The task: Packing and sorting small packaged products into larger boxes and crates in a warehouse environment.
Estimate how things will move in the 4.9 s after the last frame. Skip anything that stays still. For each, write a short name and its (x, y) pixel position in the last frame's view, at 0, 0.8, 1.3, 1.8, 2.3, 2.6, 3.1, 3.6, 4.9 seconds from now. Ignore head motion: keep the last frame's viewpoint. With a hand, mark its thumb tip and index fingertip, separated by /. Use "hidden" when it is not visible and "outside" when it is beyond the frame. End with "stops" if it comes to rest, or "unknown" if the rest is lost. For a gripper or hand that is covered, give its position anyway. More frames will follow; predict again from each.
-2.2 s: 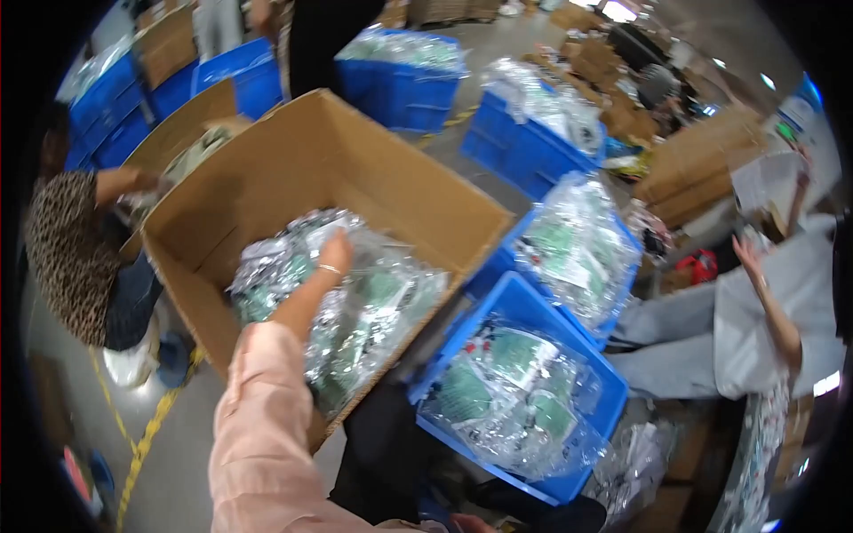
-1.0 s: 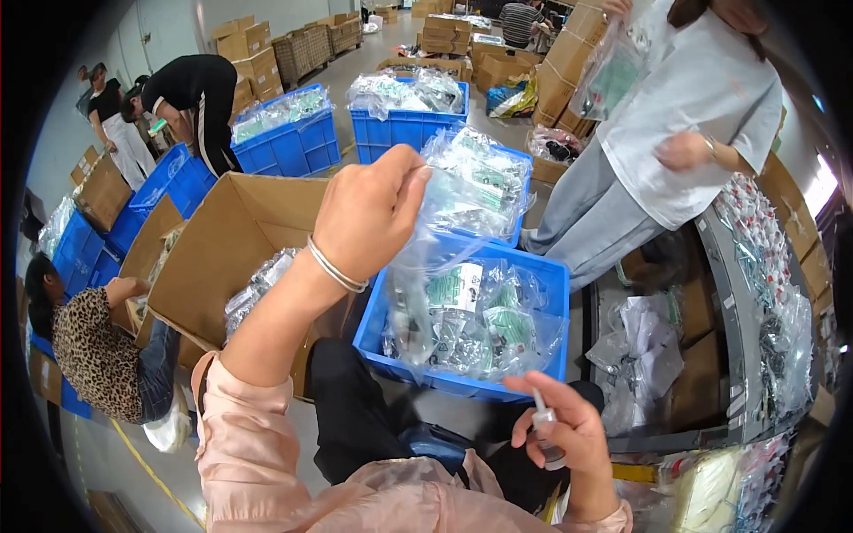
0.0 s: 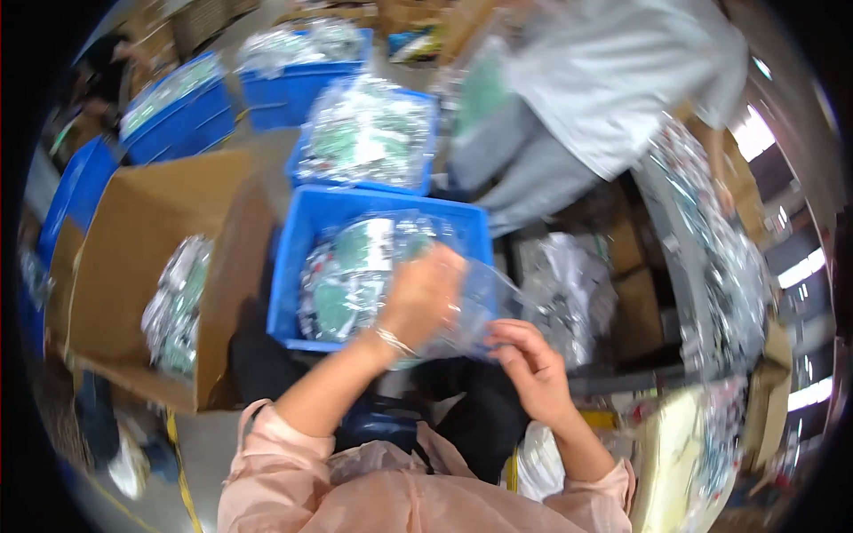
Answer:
clear zip bag with leaflet and small parts: (460, 309) (438, 288) (419, 290) (419, 290) (419, 290) (419, 290) (419, 290) (419, 290) hidden
clear zip bag with leaflet and small parts: hidden hidden hidden hidden hidden hidden (215, 305) (187, 311) (313, 303)
left hand: (458, 282)/(455, 277) (434, 288)/(435, 275) (184, 300)/(181, 302) (246, 306)/(230, 295) (290, 276)/(287, 287) (287, 312)/(285, 313) (204, 286)/(203, 291) (163, 274)/(163, 281) (297, 175)/(305, 194)
right hand: (500, 356)/(492, 331) outside (333, 411)/(295, 380) (391, 389)/(384, 377) (340, 359)/(335, 351) (361, 378)/(353, 368) (377, 272)/(373, 265) (365, 216)/(376, 192) (435, 341)/(397, 324)

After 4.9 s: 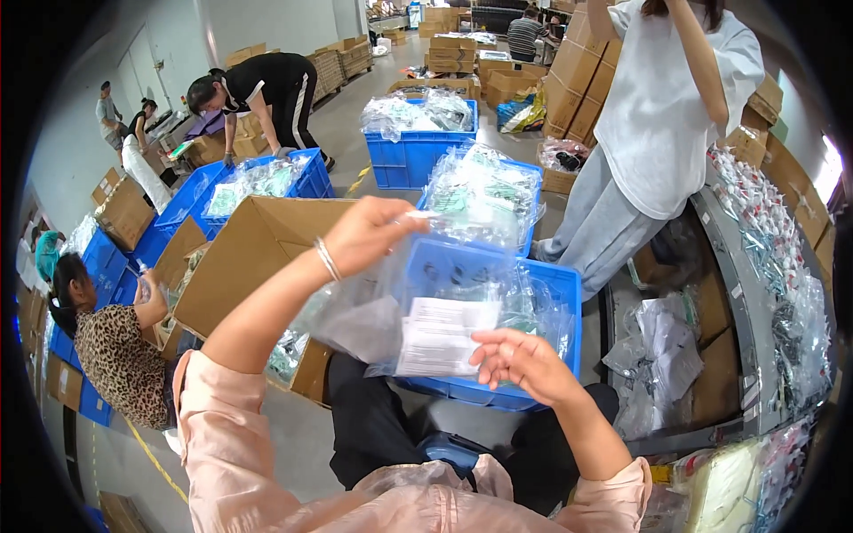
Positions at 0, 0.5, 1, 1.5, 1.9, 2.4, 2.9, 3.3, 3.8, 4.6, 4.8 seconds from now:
clear zip bag with leaflet and small parts: (420, 306) (490, 329) (492, 354) (474, 381) (476, 376) (484, 360) (508, 352) (507, 359) (505, 343) (481, 344) (489, 341)
left hand: (420, 219)/(424, 234) (491, 286)/(492, 277) (482, 402)/(483, 397) (480, 432)/(482, 426) (495, 416)/(483, 408) (495, 415)/(490, 418) (480, 378)/(471, 376) (474, 347)/(469, 353) (466, 307)/(459, 318) (445, 287)/(433, 301) (441, 285)/(430, 297)
right hand: (504, 352)/(479, 338) (528, 274)/(521, 291) (522, 390)/(520, 392) (516, 434)/(510, 435) (506, 423)/(504, 430) (499, 407)/(496, 415) (502, 422)/(497, 428) (503, 433)/(497, 438) (718, 499)/(714, 496) (764, 452)/(779, 441) (782, 443)/(801, 438)

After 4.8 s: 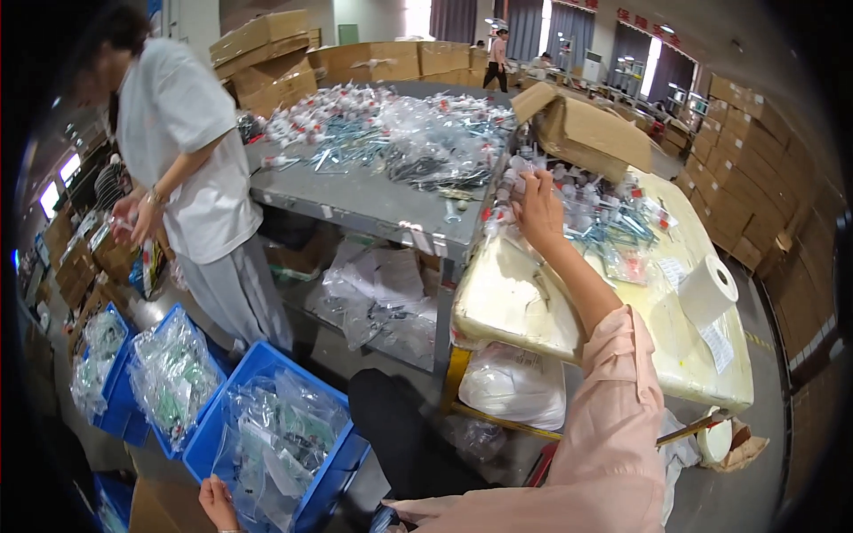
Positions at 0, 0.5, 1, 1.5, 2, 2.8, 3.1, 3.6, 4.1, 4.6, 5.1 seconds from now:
clear zip bag with leaflet and small parts: (273, 460) (274, 456) (270, 461) (270, 441) (258, 441) (249, 445) (267, 436) (245, 463) (285, 433) (285, 427) (295, 430)
small glue bottle with white nozzle: hidden hidden hidden hidden (545, 206) (278, 463) (305, 454) (255, 433) (325, 431) hidden hidden
small glue bottle with white nozzle: hidden hidden hidden hidden (555, 205) (286, 451) (279, 445) (265, 431) (334, 423) (309, 444) hidden
left hand: (210, 476)/(218, 489) (217, 470)/(222, 484) (228, 473)/(236, 489) (247, 471)/(255, 480) (246, 473)/(253, 481) (248, 459)/(254, 466) (270, 461)/(273, 465) (216, 460)/(224, 466) (263, 416)/(261, 423) (291, 422)/(292, 420) (323, 410)/(321, 408)
right hand: (519, 202)/(527, 178) (562, 186)/(569, 182) (512, 226)/(520, 199) (516, 222)/(519, 206) (547, 220)/(549, 198) (263, 442)/(264, 451) (287, 453)/(291, 453) (253, 424)/(240, 419) (334, 425)/(311, 410) (305, 460)/(312, 446) (327, 433)/(335, 424)

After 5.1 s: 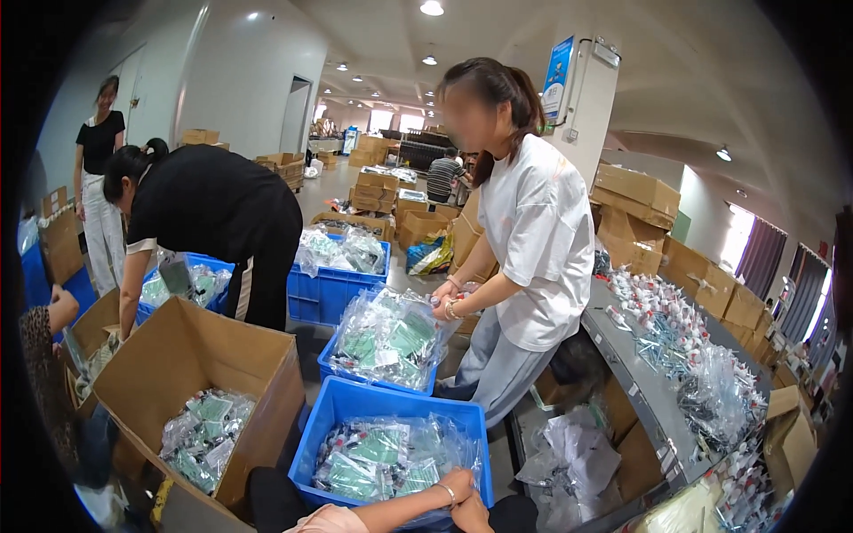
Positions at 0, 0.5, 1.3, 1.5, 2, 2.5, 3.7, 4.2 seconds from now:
clear zip bag with leaflet and small parts: (433, 473) (432, 474) (428, 470) (426, 471) (427, 470) (424, 464) (416, 472) (423, 470)
left hand: (468, 486)/(468, 484) (444, 517)/(445, 509) (426, 518)/(424, 516) (430, 516)/(429, 511) (437, 526)/(433, 521) (429, 509)/(423, 501) (401, 446)/(398, 446) (408, 449)/(406, 455)
right hand: (451, 500)/(460, 501) (455, 521)/(451, 525) (439, 518)/(435, 523) (442, 517)/(438, 521) (444, 519)/(438, 522) (435, 514)/(432, 519) (398, 461)/(392, 452) (441, 467)/(433, 455)

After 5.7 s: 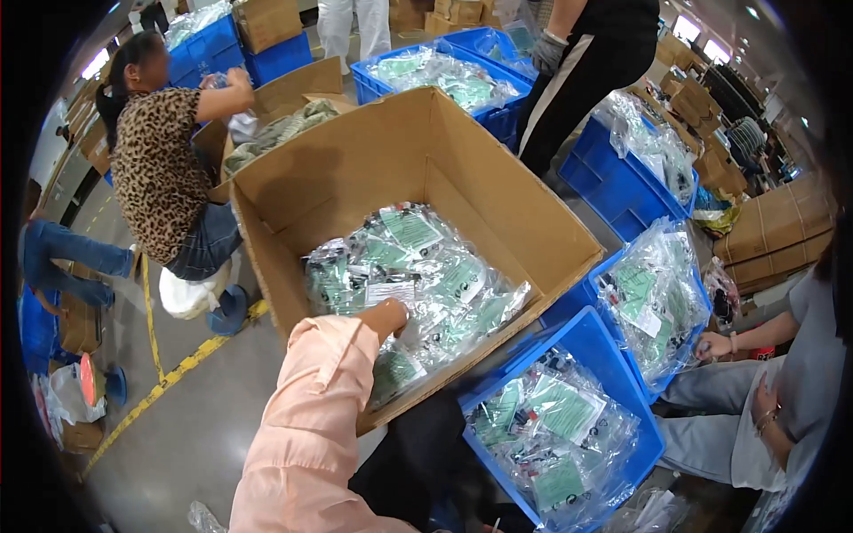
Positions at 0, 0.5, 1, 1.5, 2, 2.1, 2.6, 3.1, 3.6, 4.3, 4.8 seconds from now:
clear zip bag with leaflet and small parts: (407, 349) (408, 352) (378, 264) (616, 363) (567, 487) (569, 504) (580, 495) (573, 513) outside outside outside
small glue bottle with white nozzle: hidden hidden hidden hidden (599, 512) (602, 507) (619, 497) outside outside outside outside
left hand: (395, 341)/(395, 322) (398, 326)/(397, 325) (392, 194)/(384, 197) (784, 268)/(726, 250) (649, 448)/(623, 450) (643, 450)/(620, 462) (634, 449)/(633, 453) (597, 521)/(599, 513) outside outside outside
right hand: outside (542, 485)/(527, 489) (549, 506)/(537, 505) outside (617, 495)/(607, 490) (617, 495)/(611, 485) (634, 486)/(631, 486) outside (582, 532)/(578, 517) (566, 531)/(576, 524) outside

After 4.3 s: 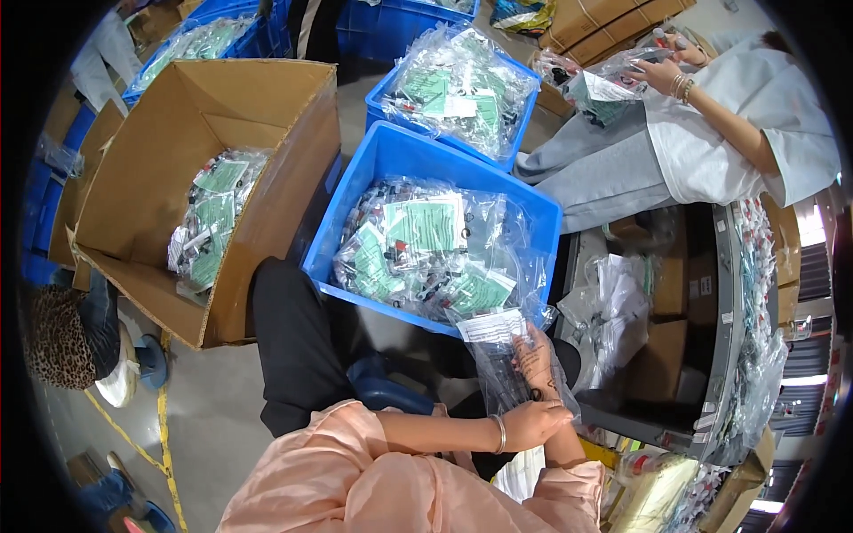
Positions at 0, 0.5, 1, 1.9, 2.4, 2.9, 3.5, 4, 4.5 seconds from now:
small glue bottle with white nozzle: (524, 352) (523, 373) (521, 381) hidden hidden hidden hidden hidden hidden
left hand: (560, 422)/(569, 415) (554, 409)/(564, 399) (545, 413)/(555, 402) (544, 420)/(554, 407) (541, 414)/(546, 405) (541, 405)/(547, 401) (548, 401)/(552, 397) (546, 398)/(549, 395) (555, 417)/(559, 409)
right hand: (517, 338)/(524, 326) (523, 366)/(515, 361) (512, 392)/(514, 379) (489, 354)/(496, 320) (476, 350)/(485, 316) (478, 344)/(482, 333) (499, 342)/(488, 338) (501, 350)/(489, 342) (516, 358)/(517, 344)

